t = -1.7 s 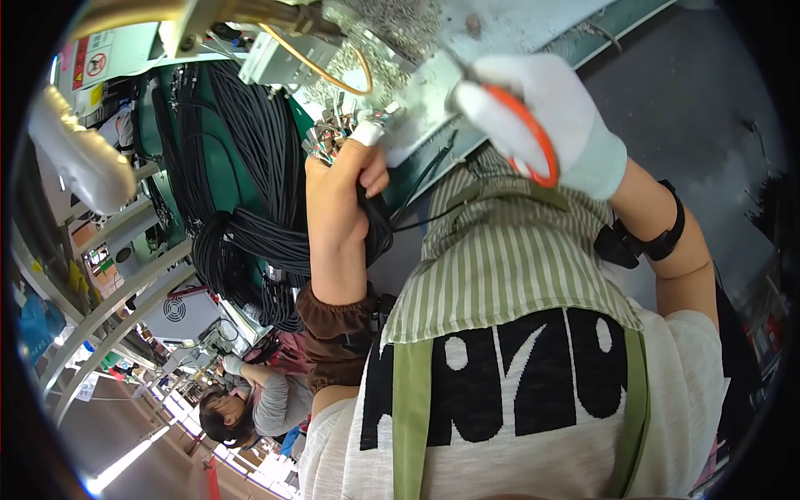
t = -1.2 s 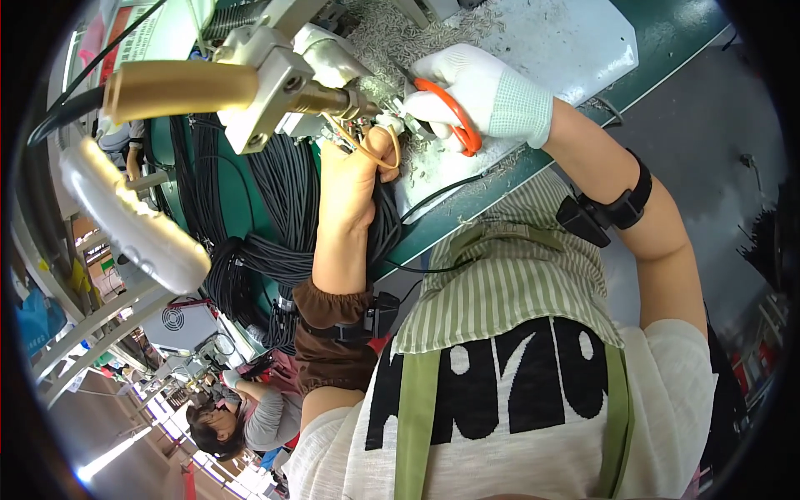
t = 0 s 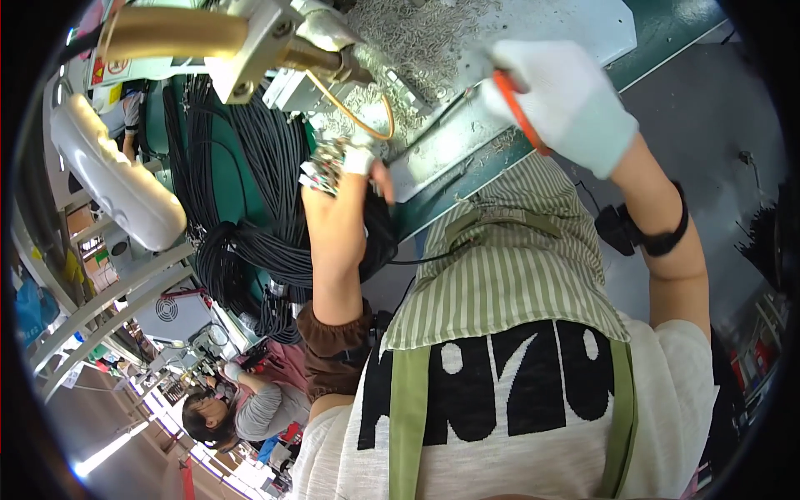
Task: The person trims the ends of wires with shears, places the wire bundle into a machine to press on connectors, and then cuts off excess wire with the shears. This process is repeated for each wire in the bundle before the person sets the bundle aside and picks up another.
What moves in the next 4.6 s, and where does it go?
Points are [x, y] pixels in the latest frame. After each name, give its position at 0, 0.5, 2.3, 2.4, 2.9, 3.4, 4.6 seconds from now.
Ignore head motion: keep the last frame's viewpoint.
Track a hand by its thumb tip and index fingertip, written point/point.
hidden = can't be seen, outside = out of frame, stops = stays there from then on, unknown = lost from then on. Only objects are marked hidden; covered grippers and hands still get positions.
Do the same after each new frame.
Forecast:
orange-handled shears: [506, 90] [482, 200] [512, 234] [509, 235] [501, 214] [464, 81] [439, 64]
black cable bundle with metal connectors: [330, 167] [363, 189] [412, 233] [410, 226] [395, 181] [348, 108] [345, 109]
left hand: [361, 141]/[365, 144] [407, 180]/[410, 172] [452, 200]/[434, 178] [458, 207]/[442, 186] [445, 198]/[439, 192] [374, 102]/[379, 104] [385, 106]/[371, 104]
right hand: [474, 89]/[491, 63] [439, 213]/[454, 192] [489, 227]/[495, 207] [490, 231]/[496, 211] [477, 219]/[491, 214] [430, 87]/[456, 82] [400, 82]/[435, 99]

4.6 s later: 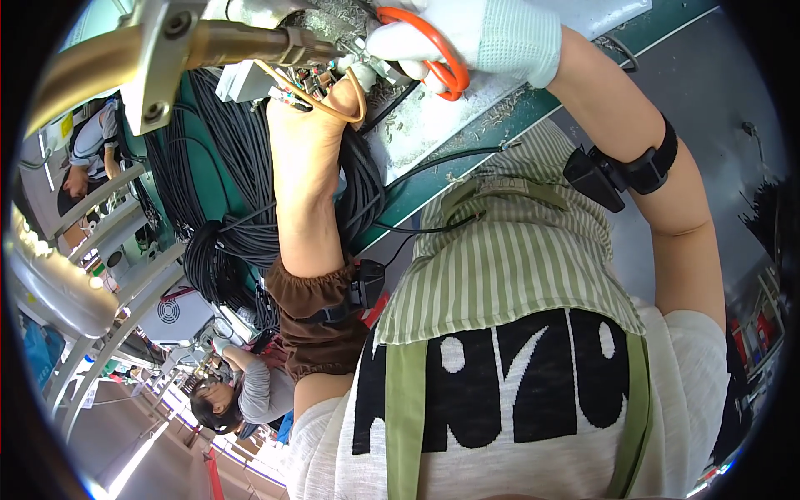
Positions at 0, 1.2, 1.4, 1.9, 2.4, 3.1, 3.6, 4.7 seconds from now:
orange-handled shears: [410, 25] [465, 194] [466, 195] [472, 179] [412, 24] [420, 17] [431, 22] [463, 193]
black cable bundle with metal connectors: [315, 85] [337, 197] [372, 204] [345, 156] [305, 80] [311, 87] [308, 89] [328, 168]
left hand: [357, 77]/[343, 76] [398, 163]/[366, 137] [408, 174]/[379, 147] [390, 160]/[387, 159] [339, 66]/[345, 79] [362, 73]/[343, 69] [339, 69]/[347, 80] [385, 163]/[378, 142]
right hand: [367, 49]/[410, 63] [454, 183]/[457, 164] [454, 190]/[461, 175] [445, 183]/[459, 174] [379, 40]/[416, 38] [372, 37]/[418, 63] [399, 43]/[444, 52] [452, 154]/[471, 134]

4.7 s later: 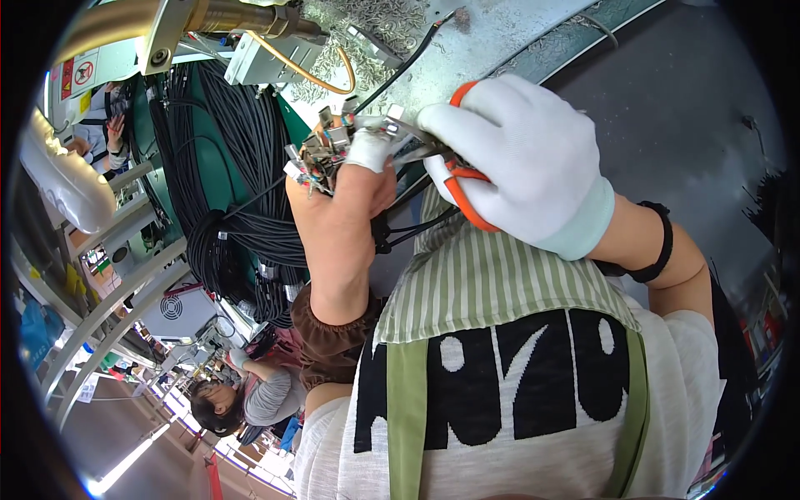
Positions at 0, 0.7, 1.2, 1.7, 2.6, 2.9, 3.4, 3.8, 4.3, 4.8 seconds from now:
orange-handled shears: [455, 177] [479, 172] [475, 163] [417, 44] [411, 38] [406, 39] [485, 96] [469, 144] [477, 186] [475, 175]
black cable bundle with metal connectors: [325, 152] [344, 168] [355, 148] [314, 92] [314, 100] [310, 97] [375, 181] [336, 166] [387, 193] [365, 151]
left hand: [379, 148]/[373, 129] [397, 151]/[369, 138] [402, 151]/[393, 142] [346, 81]/[349, 91] [351, 77]/[354, 97] [338, 78]/[350, 92] [407, 165]/[401, 139] [391, 158]/[379, 131] [415, 161]/[396, 139] [414, 149]/[403, 138]
right hand: [444, 140]/[461, 119] [467, 150]/[476, 124] [446, 181]/[461, 171] [384, 46]/[413, 46] [378, 62]/[405, 78] [387, 64]/[410, 66] [439, 119]/[465, 136] [446, 120]/[467, 115] [462, 183]/[475, 174] [455, 173]/[466, 156]

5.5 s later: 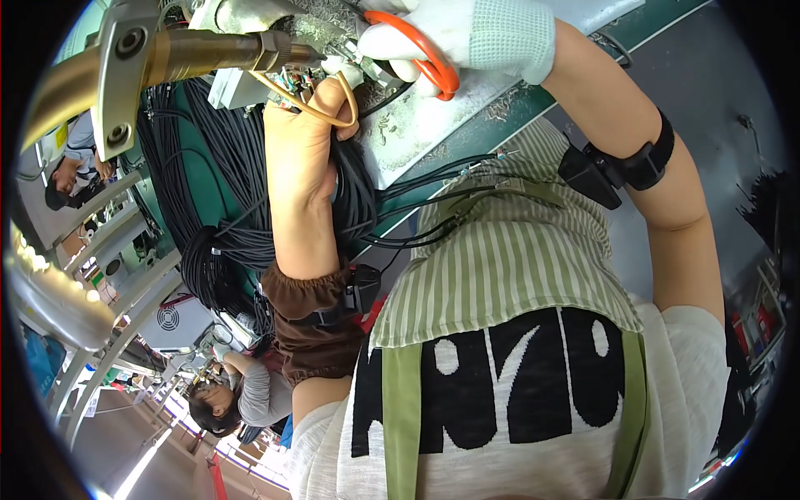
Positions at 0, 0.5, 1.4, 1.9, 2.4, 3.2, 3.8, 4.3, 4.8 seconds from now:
orange-handled shears: [400, 27] [396, 23] [454, 129] [497, 117] [452, 187] [466, 176] [407, 39] [403, 37] [407, 25]
black cable bundle with metal connectors: [300, 87] [300, 88] [360, 188] [350, 209] [323, 182] [361, 169] [297, 92] [299, 98] [302, 90]
left hand: [338, 69]/[336, 90] [350, 71]/[332, 72] [408, 186]/[394, 161] [416, 187]/[392, 152] [384, 160]/[368, 145] [408, 156]/[394, 140] [332, 80]/[330, 83] [345, 80]/[334, 95] [358, 75]/[339, 86]
right hand: [362, 49]/[386, 56] [351, 46]/[385, 61] [432, 121]/[436, 110] [447, 139]/[464, 158] [446, 153]/[453, 138] [451, 175]/[467, 163] [373, 52]/[404, 33] [357, 61]/[400, 67] [363, 52]/[397, 63]

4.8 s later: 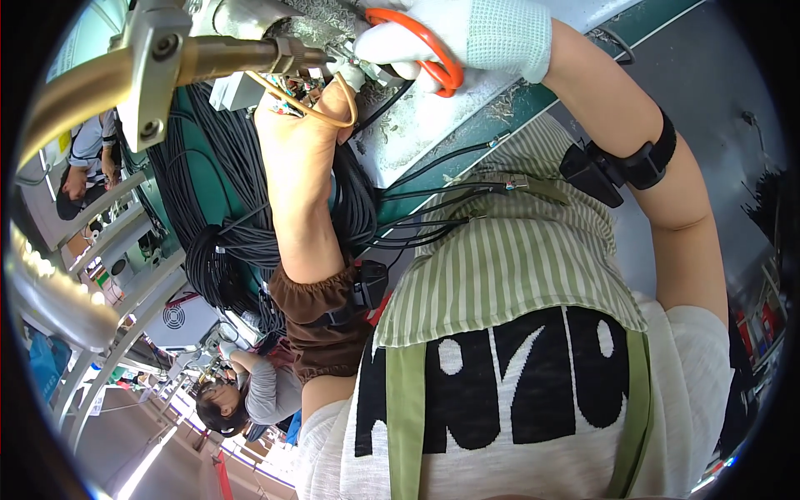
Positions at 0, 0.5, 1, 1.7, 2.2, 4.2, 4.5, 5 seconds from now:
orange-handled shears: [402, 22] outside outside [495, 61] [449, 106] [398, 18] [408, 14] [404, 11]
black cable bundle with metal connectors: [298, 92] [297, 67] [295, 60] [302, 161] [335, 178] [288, 86] [299, 85] [285, 93]
left hand: [354, 75]/[336, 87] [341, 53]/[327, 59] [343, 49]/[330, 51] [345, 148]/[347, 133] [385, 175]/[370, 151] [341, 69]/[330, 91] [359, 66]/[339, 77] [308, 70]/[326, 77]
right hand: [357, 52]/[393, 61] [356, 25]/[395, 34] [355, 17]/[398, 31] [454, 74]/[475, 59] [411, 148]/[425, 149] [343, 43]/[391, 54] [354, 39]/[395, 55] [362, 42]/[402, 50]

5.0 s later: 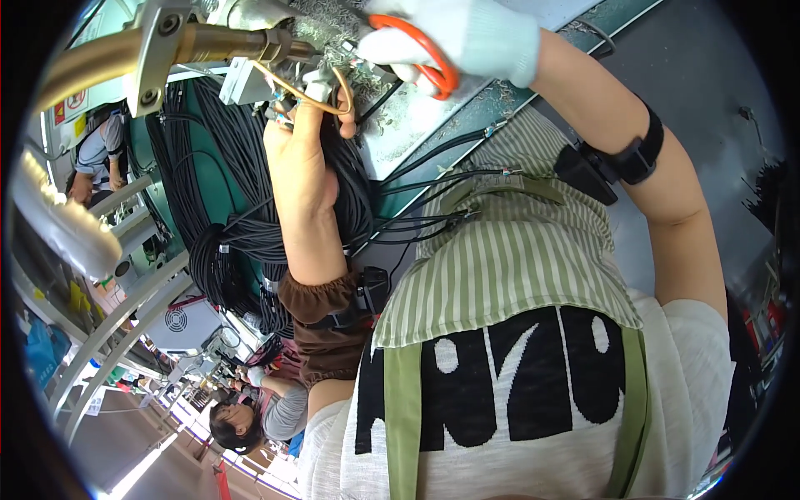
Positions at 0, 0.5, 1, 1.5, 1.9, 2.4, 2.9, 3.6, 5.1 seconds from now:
orange-handled shears: [402, 27] [379, 172] [481, 151] [458, 177] [444, 177] [452, 66] [432, 51] [412, 51] [447, 189]
black cable bundle with metal connectors: [292, 102] [297, 151] [328, 163] [365, 190] [335, 168] [318, 102] [324, 96] [309, 111] [327, 194]
left hand: [314, 82]/[331, 88] [325, 156]/[348, 138] [381, 150]/[360, 122] [388, 164]/[356, 138] [392, 156]/[368, 146] [341, 86]/[343, 114] [351, 78]/[343, 116] [333, 89]/[335, 128] [375, 160]/[351, 142]
right hand: [364, 57]/[401, 64] [368, 172]/[381, 165] [436, 136]/[449, 115] [434, 176]/[439, 167] [431, 163]/[440, 152] [415, 71]/[430, 52] [370, 59]/[402, 76] [360, 71]/[399, 89] [429, 179]/[427, 158]

